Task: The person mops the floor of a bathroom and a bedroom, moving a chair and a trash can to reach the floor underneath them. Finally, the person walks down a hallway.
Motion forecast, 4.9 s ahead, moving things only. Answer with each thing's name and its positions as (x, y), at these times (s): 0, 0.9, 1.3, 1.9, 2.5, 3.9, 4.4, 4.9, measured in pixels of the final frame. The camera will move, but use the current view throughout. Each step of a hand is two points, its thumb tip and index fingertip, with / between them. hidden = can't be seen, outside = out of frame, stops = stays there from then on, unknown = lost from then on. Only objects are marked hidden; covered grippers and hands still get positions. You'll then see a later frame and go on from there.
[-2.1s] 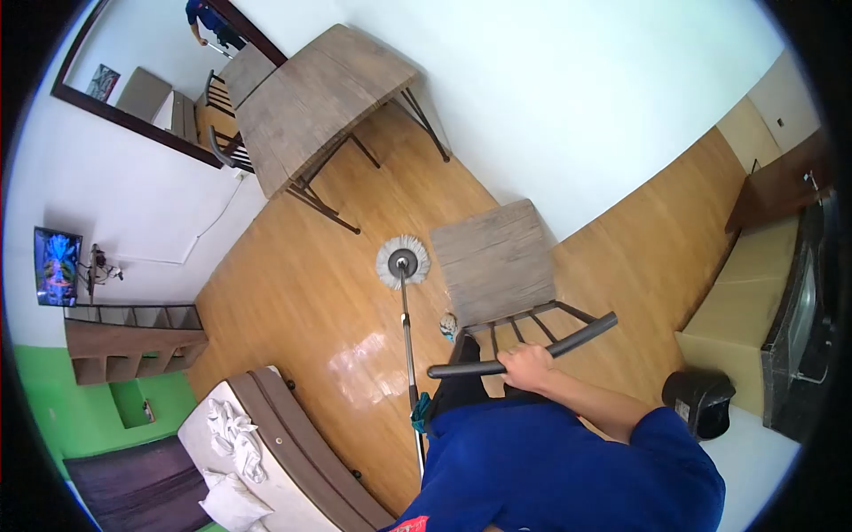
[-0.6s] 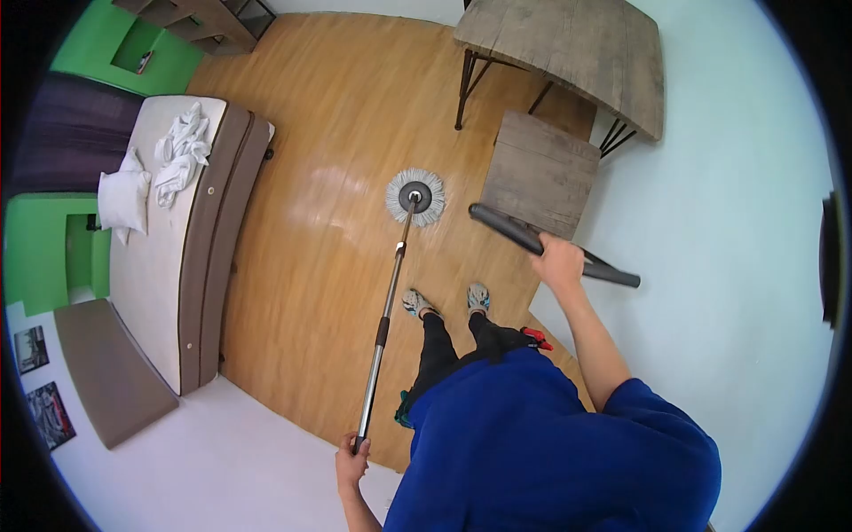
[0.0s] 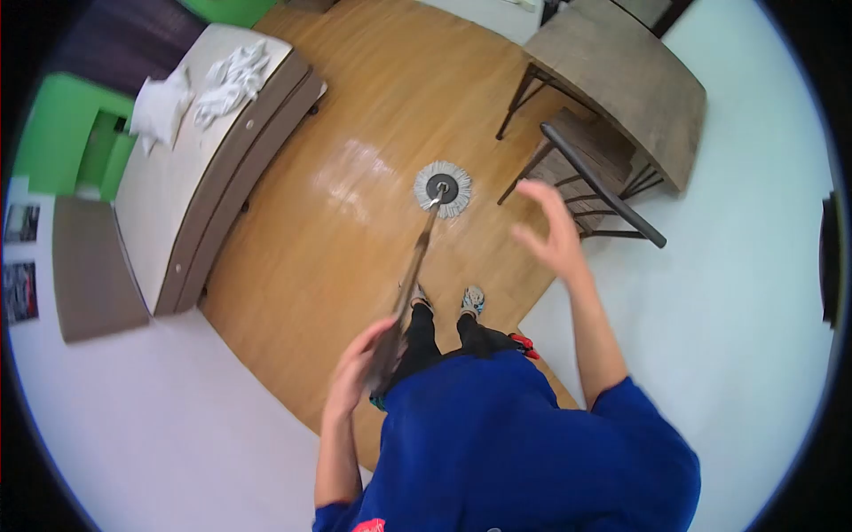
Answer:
spin mop with metal handle: (442, 190) (288, 371) (325, 350) (360, 372) (288, 454) (438, 413) (385, 485) (359, 493)
left hand: (375, 353)/(392, 321) (388, 374)/(385, 372) (446, 363)/(447, 355) (483, 385)/(482, 380) (373, 438)/(372, 435) (537, 431)/(539, 424) (479, 488)/(476, 483) (442, 473)/(438, 469)
right hand: (509, 235)/(523, 191) (378, 449)/(375, 436) (499, 432)/(498, 415) (516, 483)/(525, 471) (384, 492)/(381, 478) (559, 527)/(572, 511) outside (499, 521)/(484, 509)

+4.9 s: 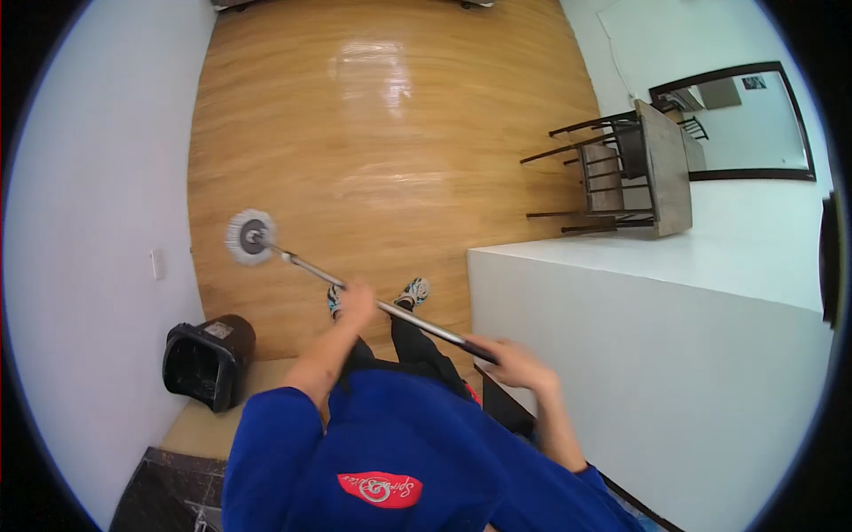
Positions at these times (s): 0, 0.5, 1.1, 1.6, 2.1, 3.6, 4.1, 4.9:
spin mop with metal handle: (252, 237) (414, 247) (168, 337) (324, 293) (356, 349) (447, 397) (340, 436) (420, 474)
left hand: (368, 299)/(362, 293) (515, 319)/(515, 313) (275, 333)/(272, 325) (462, 360)/(461, 353) (445, 368)/(445, 361) (525, 427)/(527, 419) (426, 432)/(423, 426) (465, 462)/(463, 459)
right hand: (485, 370)/(470, 340) (597, 411)/(603, 377) (328, 415)/(310, 387) (545, 455)/(549, 432) (553, 437)/(545, 419) (576, 508)/(583, 494) (511, 500)/(506, 487) (536, 524)/(534, 513)

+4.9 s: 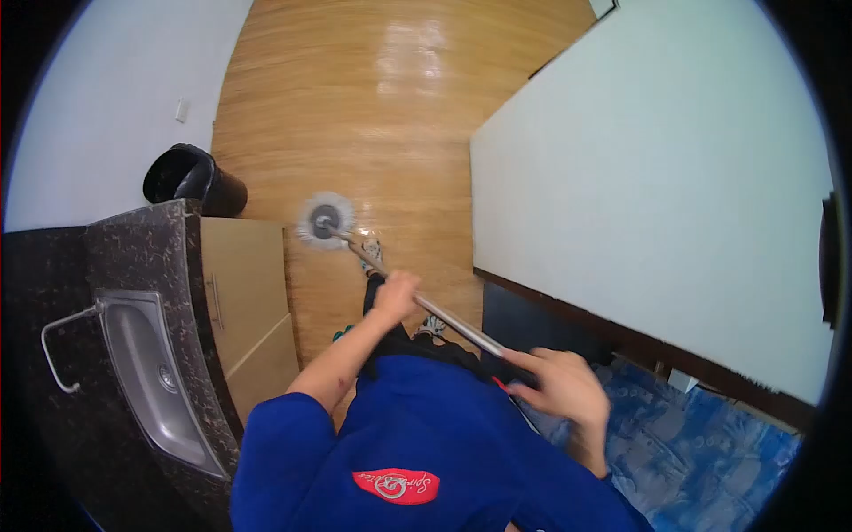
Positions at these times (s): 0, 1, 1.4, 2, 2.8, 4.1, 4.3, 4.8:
spin mop with metal handle: (325, 221) (398, 338) (455, 389) (398, 424) (400, 472) (431, 517) (396, 530) outside
left hand: (417, 299)/(414, 291) (458, 375)/(456, 368) (513, 429)/(515, 420) (471, 463)/(478, 457) (441, 471)/(438, 464) (457, 526)/(462, 523) (422, 530)/(425, 527) outside
right hand: (515, 390)/(510, 353) (547, 455)/(548, 437) (553, 524)/(561, 513) outside outside outside outside outside

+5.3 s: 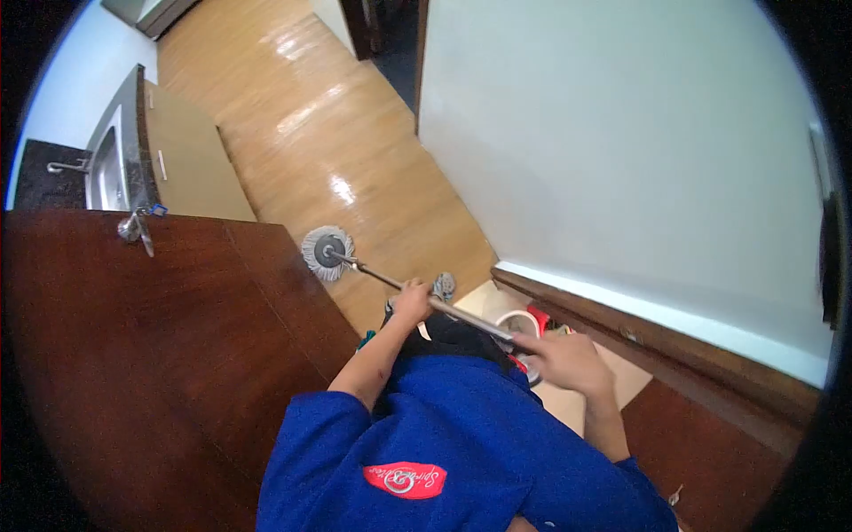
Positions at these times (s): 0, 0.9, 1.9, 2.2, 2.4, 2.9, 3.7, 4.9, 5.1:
spin mop with metal handle: (328, 251) (369, 318) (503, 367) (437, 411) (444, 427) (544, 482) (594, 450) (519, 458) (519, 458)
left hand: (429, 302)/(430, 295) (475, 385)/(476, 376) (560, 389)/(562, 379) (497, 415)/(492, 409) (504, 422)/(503, 417) (606, 520)/(613, 511) (638, 426)/(635, 412) (439, 509)/(433, 504) (415, 515)/(418, 509)
right hand: (532, 364)/(521, 339) (535, 492)/(549, 475) (620, 486)/(627, 471) (581, 494)/(582, 483) (600, 502)/(602, 491) unknown

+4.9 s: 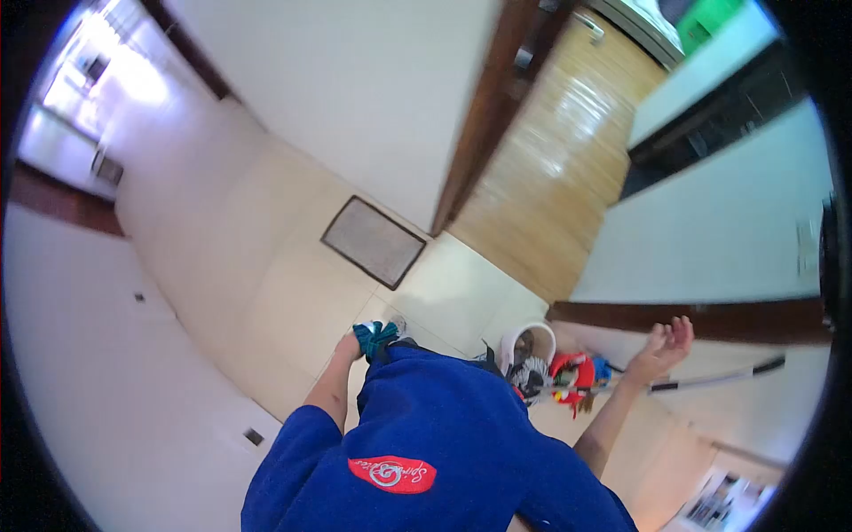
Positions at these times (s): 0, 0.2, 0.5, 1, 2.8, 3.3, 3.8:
left hand: (373, 343)/(371, 334) (336, 319)/(338, 323) (326, 311)/(334, 329) (253, 253)/(262, 268) unknown
right hand: (660, 327)/(687, 322) (529, 243)/(553, 213) (362, 148)/(359, 122) (178, 57)/(175, 50) unknown

